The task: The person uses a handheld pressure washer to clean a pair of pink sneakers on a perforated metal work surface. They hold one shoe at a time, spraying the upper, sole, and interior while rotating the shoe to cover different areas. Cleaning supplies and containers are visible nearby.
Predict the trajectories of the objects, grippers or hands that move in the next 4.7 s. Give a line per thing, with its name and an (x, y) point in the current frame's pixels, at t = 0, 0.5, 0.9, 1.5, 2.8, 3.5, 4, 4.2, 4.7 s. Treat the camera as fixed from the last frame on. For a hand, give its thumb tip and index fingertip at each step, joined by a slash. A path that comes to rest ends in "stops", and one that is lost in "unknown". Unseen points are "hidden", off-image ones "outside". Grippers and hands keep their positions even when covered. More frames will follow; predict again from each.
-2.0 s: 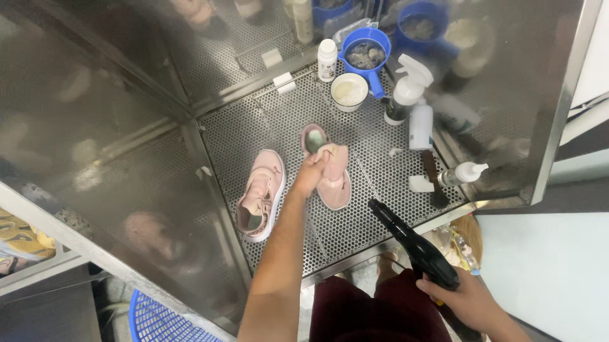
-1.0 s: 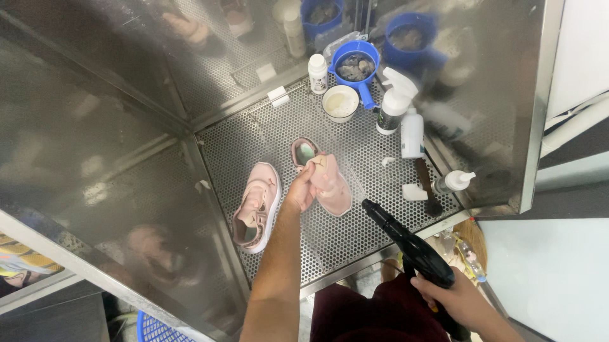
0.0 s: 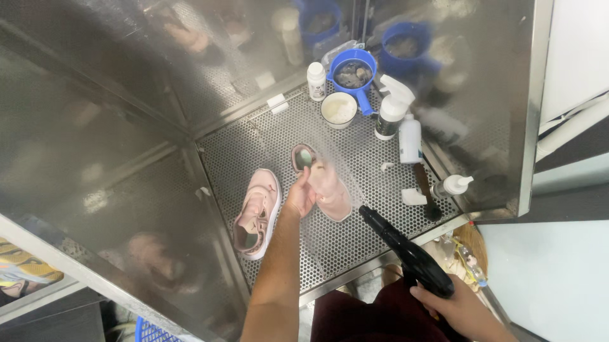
black pressure washer gun: (416, 260) (415, 265) (410, 257) (411, 249) (413, 261) (411, 256) (418, 249) (419, 247) (418, 240)
left hand: (305, 165)/(322, 164) (288, 165)/(321, 161) (293, 164)/(325, 163) (297, 162)/(327, 163) (290, 164)/(324, 162) (293, 164)/(325, 164) (311, 168)/(323, 168) (334, 183)/(334, 178) (331, 180)/(316, 167)
right hand: (412, 288)/(420, 289) (410, 296)/(419, 298) (405, 288)/(415, 291) (406, 282)/(415, 281) (409, 291)/(419, 297) (408, 287)/(416, 288) (415, 283)/(417, 278) (414, 280)/(417, 276) (416, 273)/(419, 268)

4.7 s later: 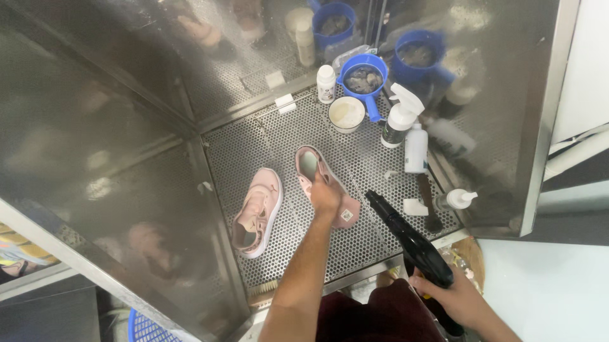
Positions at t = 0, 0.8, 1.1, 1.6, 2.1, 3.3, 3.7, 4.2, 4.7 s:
pink sneaker: (326, 186) (320, 196) (321, 192) (319, 194) (313, 188) (302, 186) (294, 187) stops
black pressure washer gun: (419, 248) (383, 233) (385, 232) (373, 233) (392, 232) (401, 241) (392, 231) (372, 234) (360, 238)
left hand: (335, 182)/(321, 167) (335, 196)/(327, 175) (350, 207)/(341, 190) (357, 223)/(346, 195) (330, 205)/(322, 181) (311, 188)/(299, 166) (303, 192)/(301, 166) (296, 179)/(295, 173) (294, 182)/(294, 169)
right hand: (414, 281)/(418, 277) (382, 264)/(391, 269) (381, 262)/(393, 273) (370, 264)/(389, 277) (389, 266)/(395, 267) (398, 266)/(401, 254) (388, 260)/(396, 260) (370, 262)/(376, 263) (362, 270)/(368, 265)

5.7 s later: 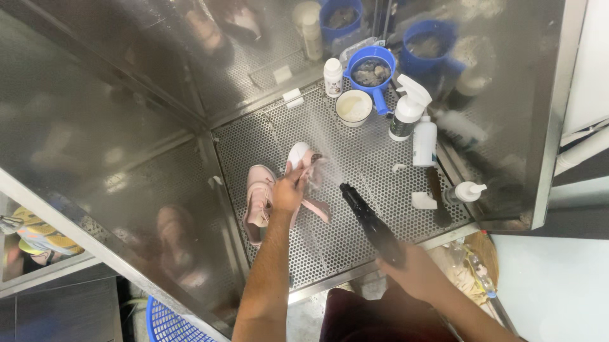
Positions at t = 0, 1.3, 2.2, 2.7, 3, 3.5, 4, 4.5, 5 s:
pink sneaker: (302, 181) (301, 182) (302, 181) (301, 182) (307, 197) (316, 200) (332, 202) (338, 202) (354, 179)
black pressure washer gun: (379, 232) (374, 227) (372, 228) (377, 228) (397, 225) (383, 231) (382, 234) (402, 236) (426, 229)
left hand: (304, 176)/(305, 167) (303, 176)/(304, 166) (303, 177)/(305, 166) (301, 176)/(302, 166) (287, 181)/(294, 181) (298, 191)/(294, 182) (300, 191)/(292, 177) (336, 219)/(294, 176) (368, 173)/(327, 144)
right hand: (379, 262)/(383, 258) (374, 257)/(379, 248) (371, 257)/(378, 250) (376, 259)/(381, 253) (393, 255)/(401, 244) (381, 262)/(389, 252) (380, 262)/(388, 250) (400, 265)/(404, 246) (423, 257)/(428, 251)

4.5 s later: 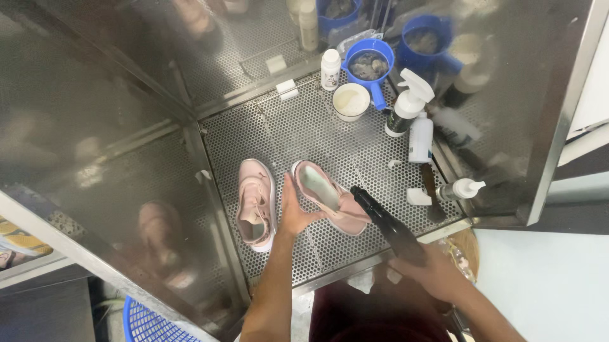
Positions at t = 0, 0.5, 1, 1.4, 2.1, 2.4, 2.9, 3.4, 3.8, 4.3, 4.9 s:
pink sneaker: (330, 198) (347, 174) (301, 184) (303, 180) stops
black pressure washer gun: (396, 233) (419, 225) (407, 231) (390, 223) (378, 224) (377, 222) (378, 215) (378, 209) (377, 207) (372, 210) (370, 210)
left hand: (329, 216)/(285, 172) (361, 169)/(319, 138) (319, 188)/(313, 165) (309, 172)/(314, 160) (312, 172)/(315, 159) (312, 172)/(316, 161) (311, 172)/(315, 161) (317, 165)/(317, 156) stops
right hand: (395, 262)/(398, 242) (416, 253)/(420, 246) (405, 258)/(413, 259) (388, 252)/(391, 250) (373, 251)/(379, 251) (372, 248)/(379, 244) (372, 241)/(382, 249) (371, 233)/(380, 241) (368, 230)/(379, 242) (364, 233)/(374, 242) (361, 233)/(368, 240)

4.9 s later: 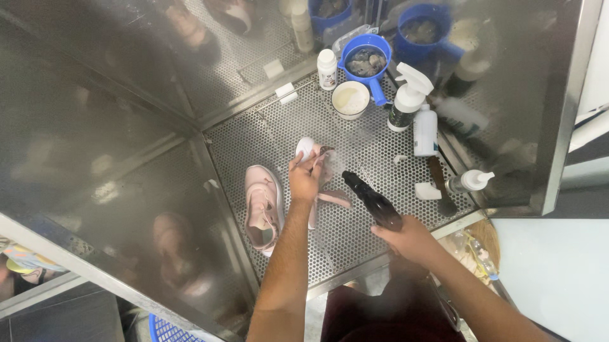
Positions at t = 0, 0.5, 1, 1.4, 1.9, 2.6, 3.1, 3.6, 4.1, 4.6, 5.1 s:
pink sneaker: (311, 179) (311, 179) (312, 178) (312, 178) (312, 178) (313, 177) (313, 177) (312, 177) (307, 180) (321, 194) (324, 211)
black pressure washer gun: (380, 207) (379, 210) (381, 200) (379, 200) (378, 201) (374, 203) (372, 206) (375, 202) (399, 202) (417, 215) (410, 221)
left hand: (320, 164)/(321, 155) (320, 164)/(319, 155) (320, 164)/(321, 156) (320, 165)/(320, 154) (321, 164)/(322, 155) (321, 165)/(321, 155) (320, 166)/(321, 155) (321, 167)/(322, 155) (291, 158)/(296, 158) (290, 178)/(304, 170) (295, 200)/(304, 201)
right hand: (372, 230)/(380, 237) (374, 235)/(381, 241) (372, 223)/(385, 236) (371, 223)/(382, 236) (370, 225)/(383, 236) (366, 227)/(376, 235) (362, 231)/(377, 243) (368, 226)/(377, 234) (391, 230)/(400, 234) (411, 238)/(416, 238) (407, 247)/(416, 232)

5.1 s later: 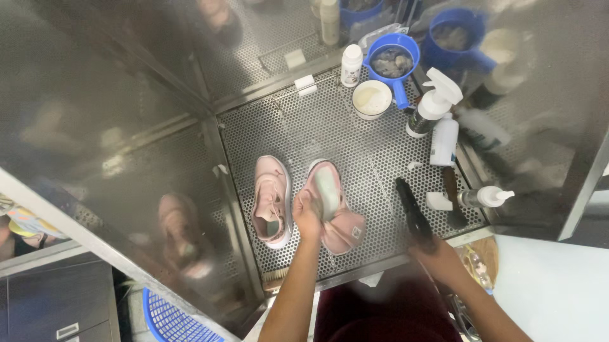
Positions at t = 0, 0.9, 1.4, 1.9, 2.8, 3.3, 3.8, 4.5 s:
pink sneaker: (332, 206) (331, 204) (331, 204) (332, 203) (339, 214) (342, 211) (338, 213) (367, 193)
pink sneaker: (272, 201) (264, 182) (282, 195) (278, 198) stops
black pressure washer gun: (419, 225) (416, 220) (417, 220) (417, 221) (406, 183) (411, 166) stops
left hand: (304, 192)/(313, 193) (262, 194)/(260, 184) (263, 193)/(264, 197) (355, 253)/(342, 215) (338, 230)/(330, 215) (328, 212)/(325, 202) (328, 213)/(301, 207) (345, 203)/(349, 197)
right hand: (412, 250)/(423, 236) (413, 248)/(420, 242) (414, 249)/(420, 243) (413, 250)/(420, 241) (403, 196)/(423, 174) (357, 215)/(344, 192) (345, 213)/(354, 186) (365, 210)/(375, 181)

